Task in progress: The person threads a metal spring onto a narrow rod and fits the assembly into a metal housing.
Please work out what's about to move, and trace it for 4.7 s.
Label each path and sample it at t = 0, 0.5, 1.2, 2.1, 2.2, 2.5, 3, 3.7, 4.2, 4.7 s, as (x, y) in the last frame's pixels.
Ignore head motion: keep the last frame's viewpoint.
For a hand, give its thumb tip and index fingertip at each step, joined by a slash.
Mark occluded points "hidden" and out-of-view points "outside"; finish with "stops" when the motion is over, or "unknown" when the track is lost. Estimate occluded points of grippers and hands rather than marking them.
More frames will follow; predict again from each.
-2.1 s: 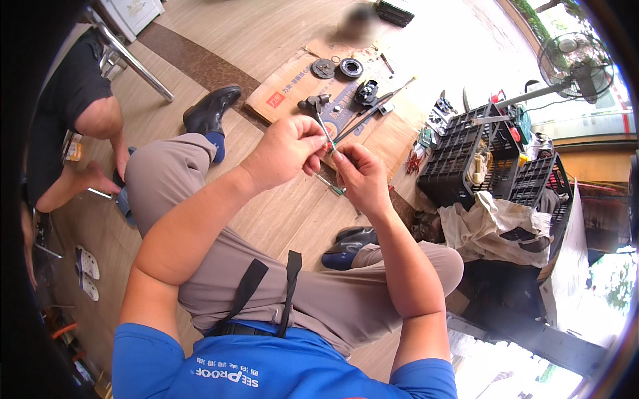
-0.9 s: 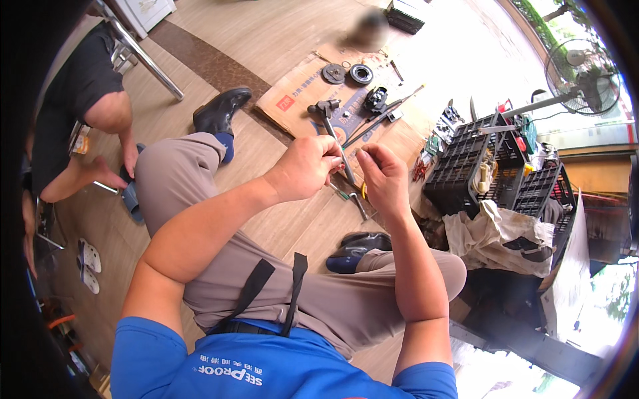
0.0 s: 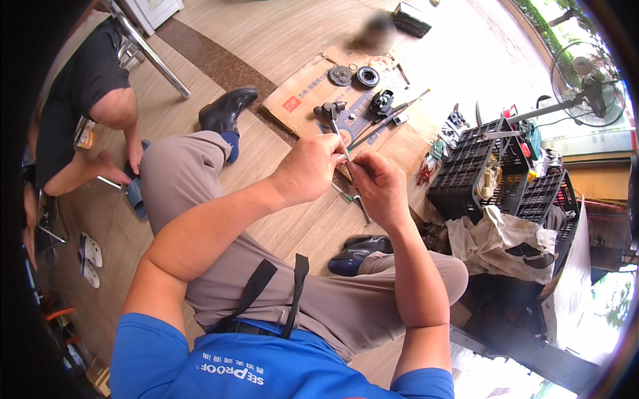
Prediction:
small copper-colored spring and rod assembly: (346, 161) (349, 167) (349, 170) (349, 169) (348, 169) (349, 169) (349, 155) (351, 156) (355, 159) (360, 167)
left hand: (341, 154)/(339, 157) (341, 164)/(342, 163) (345, 165)/(346, 171) (345, 162)/(343, 170) (345, 162)/(343, 170) (346, 165)/(344, 172) (345, 150)/(343, 154) (343, 147)/(343, 149) (346, 154)/(347, 154) (349, 164)/(351, 163)
right hand: (351, 168)/(352, 167) (355, 167)/(356, 165) (355, 163)/(357, 165) (356, 162)/(356, 163) (356, 162)/(356, 162) (356, 160)/(356, 160) (362, 161)/(361, 163) (355, 168)/(356, 166) (362, 165)/(361, 164) (367, 161)/(363, 168)

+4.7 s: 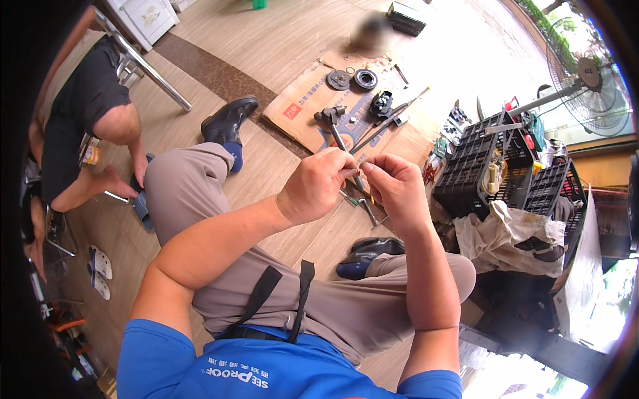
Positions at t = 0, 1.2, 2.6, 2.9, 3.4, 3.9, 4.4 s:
small copper-colored spring and rod assembly: (358, 171) (353, 167) (352, 177) (349, 171) (351, 177) (345, 161) (345, 154)
left hand: (348, 168)/(349, 167) (348, 165)/(348, 168) (349, 171)/(349, 177) (346, 164)/(344, 171) (349, 171)/(348, 177) (340, 156)/(340, 161) (336, 147)/(336, 148)
right hand: (366, 164)/(362, 171) (360, 170)/(359, 171) (366, 159)/(368, 160) (360, 161)/(362, 161) (360, 159)/(361, 157) (363, 163)/(366, 165) (372, 169)/(375, 153)

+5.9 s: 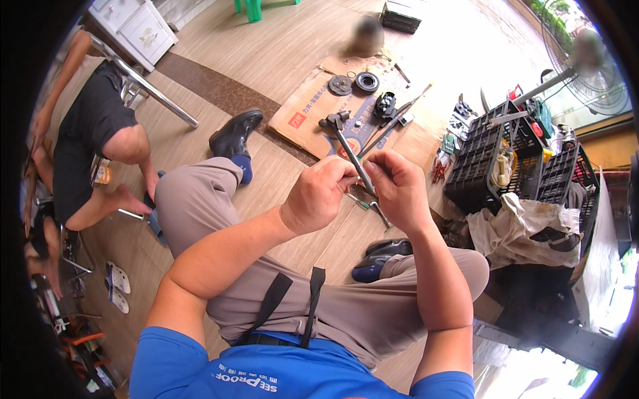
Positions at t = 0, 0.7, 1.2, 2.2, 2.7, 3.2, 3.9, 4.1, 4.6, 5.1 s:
small copper-colored spring and rod assembly: (359, 180) (342, 160) (347, 169) (340, 156) (338, 149) (343, 158) (349, 171) (354, 178) (346, 160) (343, 155)
left hand: (349, 175)/(351, 175) (335, 153)/(338, 158) (343, 162)/(345, 166) (334, 148)/(338, 154) (331, 144)/(334, 149) (335, 148)/(338, 153) (345, 166)/(346, 172) (350, 171)/(351, 177) (340, 154)/(343, 160) (336, 149)/(338, 154)
right hand: (369, 166)/(369, 164) (353, 183)/(351, 171) (353, 182)/(353, 177) (368, 166)/(366, 174) (379, 164)/(377, 156) (348, 170)/(346, 167) (354, 172)/(355, 172) (359, 166)/(359, 169) (364, 161)/(363, 166) (363, 163)/(361, 149)

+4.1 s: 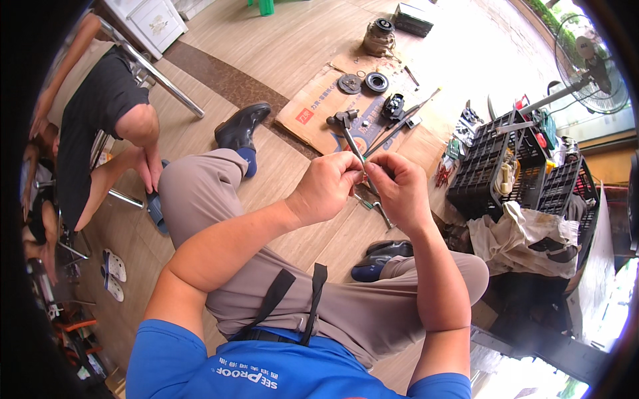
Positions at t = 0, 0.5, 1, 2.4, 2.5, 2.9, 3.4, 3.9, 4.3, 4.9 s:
small copper-colored spring and rod assembly: (363, 177) (357, 158) (354, 153) (362, 167) (356, 158) (350, 148) (354, 160) (360, 168) (368, 178) (351, 147)
left hand: (360, 170)/(360, 176) (351, 152)/(353, 158) (347, 146)/(349, 152) (357, 162)/(359, 167) (350, 152)/(352, 157) (344, 144)/(347, 149) (350, 150)/(352, 157) (356, 163)/(357, 168) (361, 172)/(361, 176) (346, 143)/(348, 149)
right hand: (369, 166)/(369, 168) (374, 161)/(372, 165) (374, 163)/(372, 148) (373, 165)/(373, 169) (370, 167)/(368, 174) (376, 167)/(376, 155) (357, 169)/(357, 168) (365, 171)/(367, 170) (372, 164)/(373, 168) (375, 166)/(372, 166)

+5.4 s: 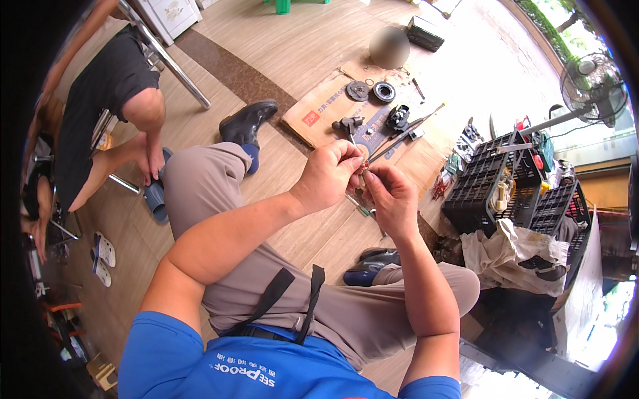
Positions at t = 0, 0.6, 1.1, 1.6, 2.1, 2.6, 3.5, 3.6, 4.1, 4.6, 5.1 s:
small copper-colored spring and rod assembly: (364, 167) (369, 176) (373, 176) (365, 164) (366, 169) (376, 188) (362, 167) (362, 167) (370, 173) (373, 178) (366, 169)
left hand: (361, 157)/(363, 163) (362, 173)/(363, 175) (367, 171)/(367, 176) (359, 157)/(362, 164) (362, 162)/(363, 169) (370, 181)/(370, 186) (360, 156)/(361, 163) (360, 156)/(361, 163) (364, 170)/(364, 175) (368, 172)/(369, 178) (362, 160)/(363, 166)
right hand: (367, 173)/(365, 173) (375, 181)/(377, 180) (381, 177)/(381, 181) (375, 175)/(376, 161) (368, 182)/(369, 177) (380, 177)/(380, 178) (365, 176)/(365, 171) (365, 177)/(365, 173) (374, 181)/(377, 180) (386, 174)/(385, 178) (367, 176)/(367, 164)

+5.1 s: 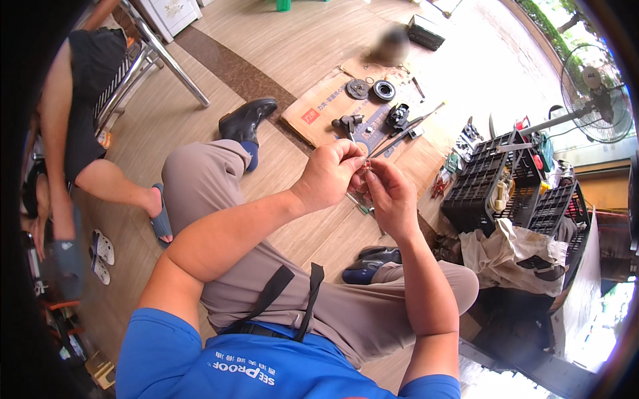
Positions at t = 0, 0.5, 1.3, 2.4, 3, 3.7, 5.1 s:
small copper-colored spring and rod assembly: (366, 167) (371, 168) (360, 152) (374, 182) (366, 157) (369, 167) (370, 170)
left hand: (362, 158)/(364, 164) (364, 165)/(364, 170) (357, 147)/(360, 154) (368, 175)/(368, 178) (359, 152)/(362, 159) (363, 164)/(363, 169) (364, 164)/(364, 169)
right hand: (367, 174)/(367, 162) (374, 180)/(375, 177) (374, 180)/(373, 183) (380, 172)/(382, 173) (385, 170)/(386, 160) (371, 176)/(373, 174) (379, 170)/(376, 156)

